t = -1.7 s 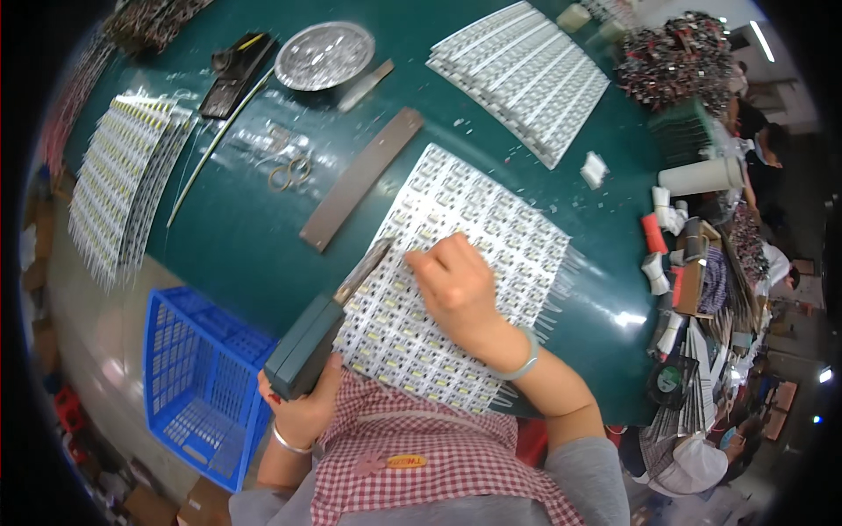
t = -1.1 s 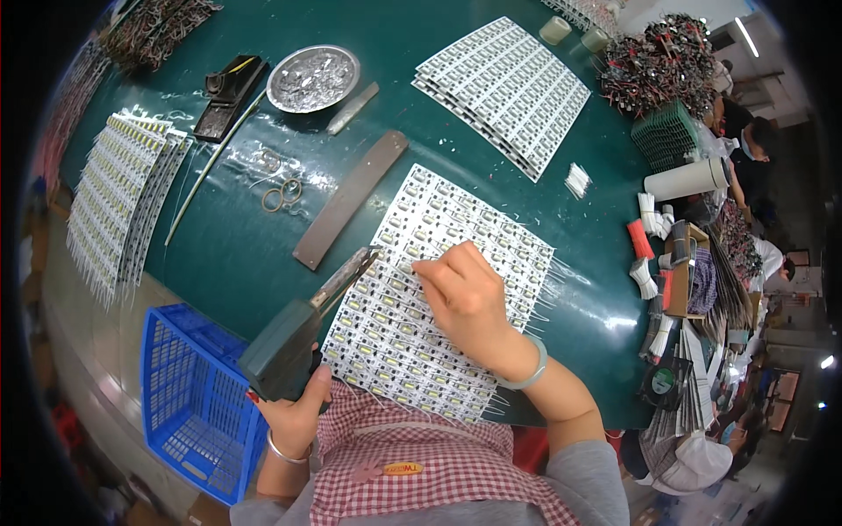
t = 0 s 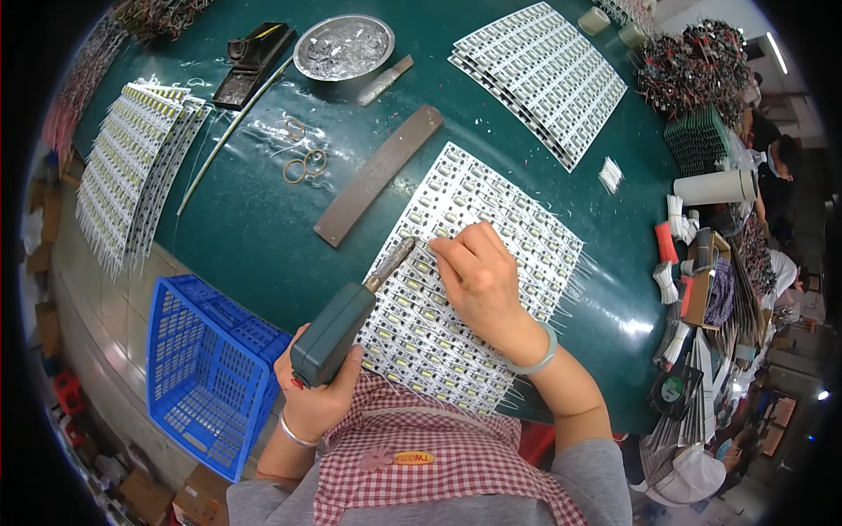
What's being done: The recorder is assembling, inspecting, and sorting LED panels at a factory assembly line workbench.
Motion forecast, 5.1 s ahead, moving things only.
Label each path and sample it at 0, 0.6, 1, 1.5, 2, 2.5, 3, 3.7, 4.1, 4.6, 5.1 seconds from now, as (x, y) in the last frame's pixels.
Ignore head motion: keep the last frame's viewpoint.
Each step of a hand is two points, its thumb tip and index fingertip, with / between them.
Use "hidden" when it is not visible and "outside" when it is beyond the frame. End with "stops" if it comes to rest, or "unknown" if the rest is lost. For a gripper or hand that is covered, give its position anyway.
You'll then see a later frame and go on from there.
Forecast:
dark green soldering gun: (342, 322) (331, 326) (331, 318) (344, 311) (344, 311) (330, 306) (316, 295) (314, 302) (330, 308) (340, 308) (349, 303)
left hand: (358, 352)/(345, 333) (353, 353)/(339, 335) (353, 346)/(339, 327) (359, 340)/(350, 323) (360, 340)/(349, 322) (354, 342)/(340, 326) (340, 328)/(322, 308) (341, 334)/(323, 312) (352, 335)/(337, 318) (358, 336)/(347, 320) (361, 336)/(352, 317)
right hand: (446, 254)/(442, 249) (447, 255)/(443, 248) (456, 252)/(455, 245) (447, 247)/(445, 242) (445, 247)/(445, 242) (450, 248)/(450, 243) (614, 196)/(617, 187) (613, 189)/(614, 187) (468, 242)/(465, 233) (458, 241)/(455, 234) (458, 242)/(455, 235)

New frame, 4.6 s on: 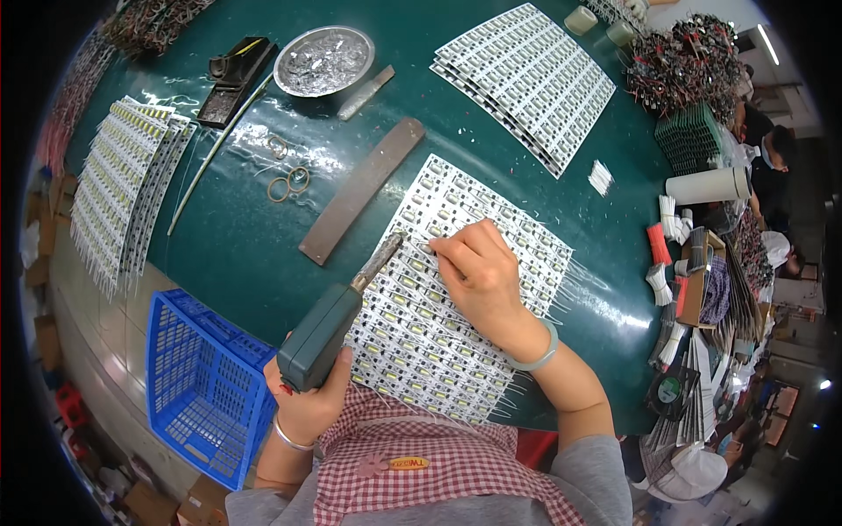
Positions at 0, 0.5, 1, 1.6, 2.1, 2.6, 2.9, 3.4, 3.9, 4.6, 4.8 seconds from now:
dark green soldering gun: (328, 325) (336, 319) (329, 324) (337, 319) (322, 323) (328, 319) (334, 320) (339, 320) (228, 278) (289, 305) (314, 328)
left hand: (346, 352)/(335, 336) (349, 351)/(340, 334) (345, 352)/(335, 335) (348, 348)/(339, 333) (342, 350)/(329, 332) (345, 347)/(333, 332) (346, 350)/(336, 333) (347, 348)/(341, 332) (263, 305)/(226, 281) (317, 336)/(298, 313) (335, 353)/(322, 337)

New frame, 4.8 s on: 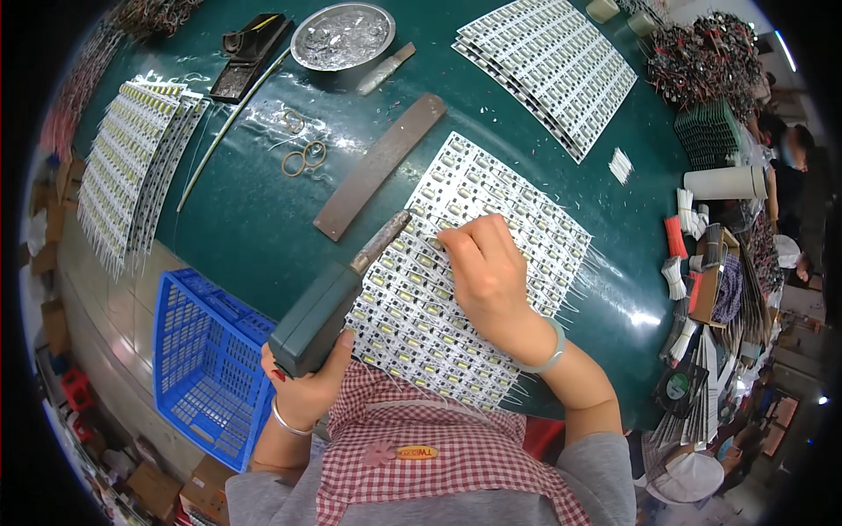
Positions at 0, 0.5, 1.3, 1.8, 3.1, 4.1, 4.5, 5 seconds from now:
dark green soldering gun: (326, 306) (344, 308) (330, 310) (332, 302) (355, 283) (355, 284) (347, 287) (348, 280)
left hand: (347, 333)/(334, 316) (357, 334)/(347, 317) (350, 338)/(340, 320) (351, 329)/(341, 312) (361, 313)/(356, 295) (362, 313)/(356, 295) (362, 316)/(352, 299) (360, 311)/(350, 291)
right hand: (458, 255)/(449, 238) (455, 257)/(444, 233) (453, 256)/(444, 229) (459, 251)/(451, 231) (459, 230)/(452, 218) unknown

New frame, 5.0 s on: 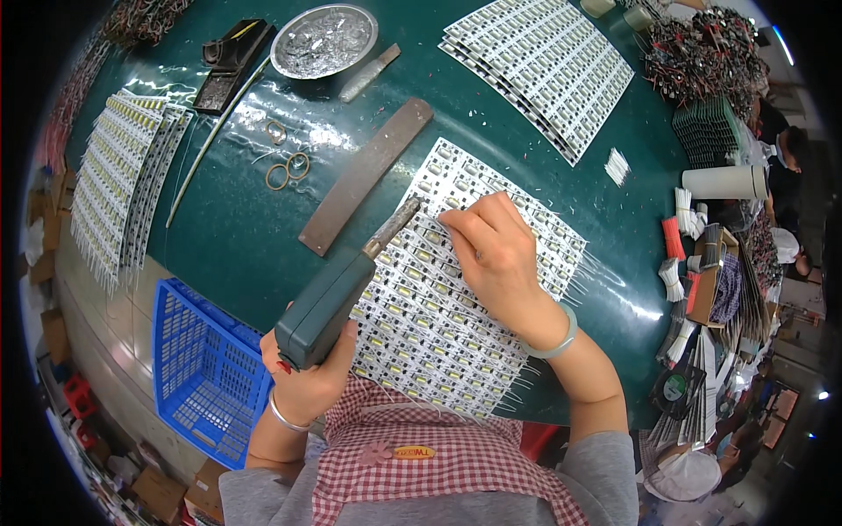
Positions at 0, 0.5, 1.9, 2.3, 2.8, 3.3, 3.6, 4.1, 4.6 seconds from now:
dark green soldering gun: (335, 296) (346, 291) (350, 279) (354, 276) (336, 281) (317, 258) (318, 259) (325, 262) (337, 265)
left hand: (349, 326)/(338, 307) (355, 321)/(348, 302) (358, 310)/(351, 292) (361, 308)/(354, 291) (356, 313)/(344, 299) (339, 298)/(322, 278) (344, 301)/(328, 284) (350, 301)/(334, 284) (356, 304)/(345, 287)
right hand: (459, 229)/(453, 220) (457, 226)/(451, 219) (458, 217)/(455, 210) (459, 216)/(453, 209) (458, 218)/(455, 212) (617, 190)/(621, 182) (611, 181)/(613, 177) (613, 181)/(616, 177) (470, 209)/(465, 201)

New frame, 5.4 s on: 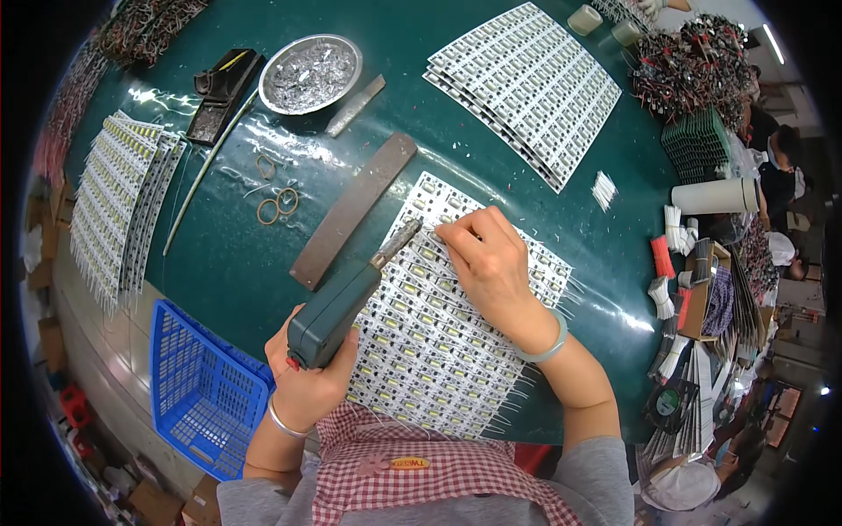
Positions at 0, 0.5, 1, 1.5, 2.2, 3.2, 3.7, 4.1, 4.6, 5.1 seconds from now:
dark green soldering gun: (342, 301) (346, 303) (336, 304) (338, 291) (349, 287) (343, 284) (352, 282) (356, 278) (343, 282) (356, 268)
left hand: (352, 333)/(343, 317) (354, 334)/(344, 319) (350, 335)/(339, 320) (349, 327)/(341, 307) (357, 318)/(348, 299) (355, 320)/(345, 302) (359, 315)/(352, 295) (361, 311)/(354, 293) (355, 317)/(346, 302) (363, 303)/(356, 284)

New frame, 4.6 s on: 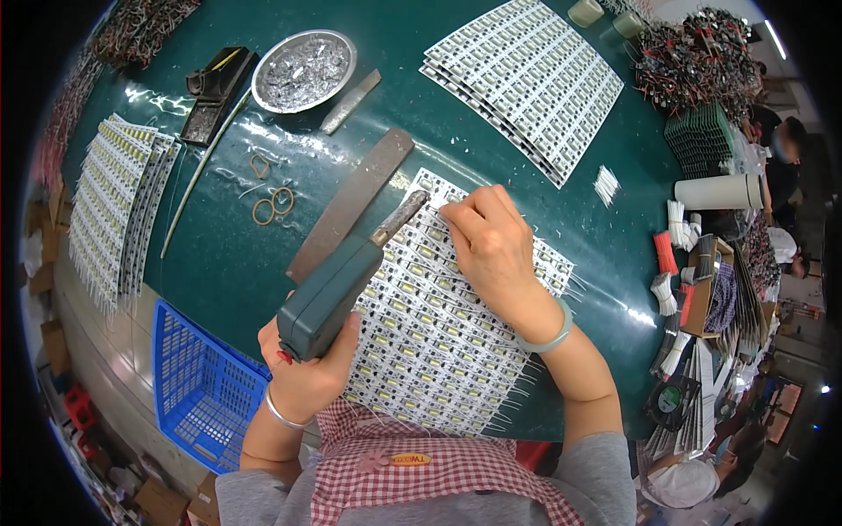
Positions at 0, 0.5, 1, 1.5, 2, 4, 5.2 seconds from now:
dark green soldering gun: (339, 283) (352, 269) (358, 261) (346, 268) (319, 259) (361, 254) (279, 178)
left hand: (353, 318)/(343, 303) (360, 304)/(352, 285) (364, 298)/(357, 281) (361, 303)/(353, 294) (344, 300)/(328, 285) (370, 292)/(363, 275) (283, 210)/(255, 219)
right hand: (458, 221)/(453, 216) (458, 208)/(454, 204) (455, 210)/(454, 207) (455, 212)/(456, 214) (552, 197)/(556, 194) (467, 196)/(468, 198) (500, 284)/(499, 269)

